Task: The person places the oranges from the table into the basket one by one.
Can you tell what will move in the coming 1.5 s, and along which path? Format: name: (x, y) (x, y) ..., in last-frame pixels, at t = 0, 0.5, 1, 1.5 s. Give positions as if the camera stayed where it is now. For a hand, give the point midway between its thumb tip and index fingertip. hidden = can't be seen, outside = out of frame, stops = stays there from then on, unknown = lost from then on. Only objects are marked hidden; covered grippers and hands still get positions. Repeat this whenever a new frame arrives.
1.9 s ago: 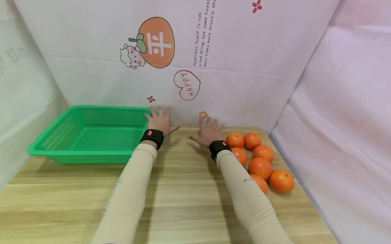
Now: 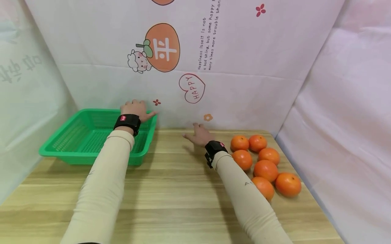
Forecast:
left hand: (152, 110) (139, 113) (119, 116) (96, 118)
right hand: (192, 129) (179, 126) (166, 124) (156, 124)

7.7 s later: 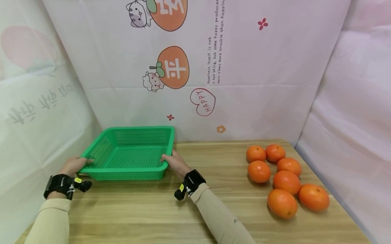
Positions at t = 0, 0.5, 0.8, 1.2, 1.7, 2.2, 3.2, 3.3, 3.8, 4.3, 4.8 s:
green plastic basket: (131, 153) (133, 153) (133, 153) (134, 153) (136, 153) (139, 153) (144, 151) (143, 151) (147, 151) (150, 151) (154, 151)
right hand: (165, 152) (166, 152) (167, 152) (169, 152) (171, 152) (174, 153) (180, 152) (180, 151) (182, 152) (186, 153) (190, 153)

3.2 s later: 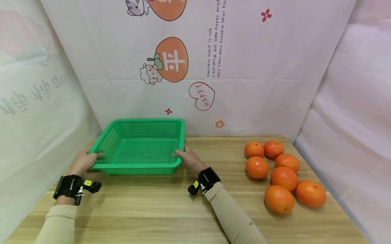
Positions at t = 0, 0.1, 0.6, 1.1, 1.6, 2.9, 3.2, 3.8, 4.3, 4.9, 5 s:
green plastic basket: (141, 146) (141, 146) (144, 146) (148, 146) (151, 146) (158, 148) (160, 148) (165, 147) (169, 149) (175, 149) (176, 149)
left hand: (102, 153) (102, 153) (104, 153) (109, 151) (114, 153) (120, 153) (122, 154) (127, 156) (130, 160) (137, 162) (137, 162)
right hand: (178, 147) (178, 147) (180, 148) (184, 149) (188, 149) (197, 150) (198, 150) (202, 152) (207, 154) (216, 154) unknown

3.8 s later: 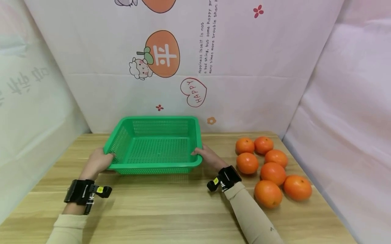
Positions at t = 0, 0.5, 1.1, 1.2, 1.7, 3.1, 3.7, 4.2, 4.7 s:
green plastic basket: (156, 145) (160, 146) (167, 147) (167, 147) (172, 146) (180, 148) stops
left hand: (116, 155) (119, 158) (126, 160) (127, 160) (133, 160) (142, 160) (144, 158) (144, 158) (140, 150)
right hand: (194, 149) (199, 151) (208, 151) unknown

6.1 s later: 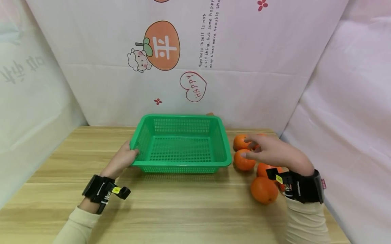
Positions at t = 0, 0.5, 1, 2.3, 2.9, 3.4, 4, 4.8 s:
orange: (264, 190) (264, 190) (264, 190) (262, 190) (254, 194) (244, 201) stops
right hand: (246, 149) (255, 165) (257, 176) (254, 188) (249, 193) (237, 207) (239, 205) (240, 203)

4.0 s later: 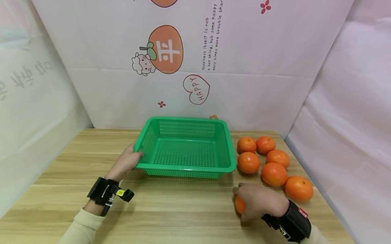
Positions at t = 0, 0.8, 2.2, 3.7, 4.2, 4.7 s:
orange: (247, 204) (248, 203) (242, 197) (242, 189) (251, 181) (245, 179)
right hand: (244, 209) (244, 207) (246, 173) (235, 191) (243, 183) (237, 179)

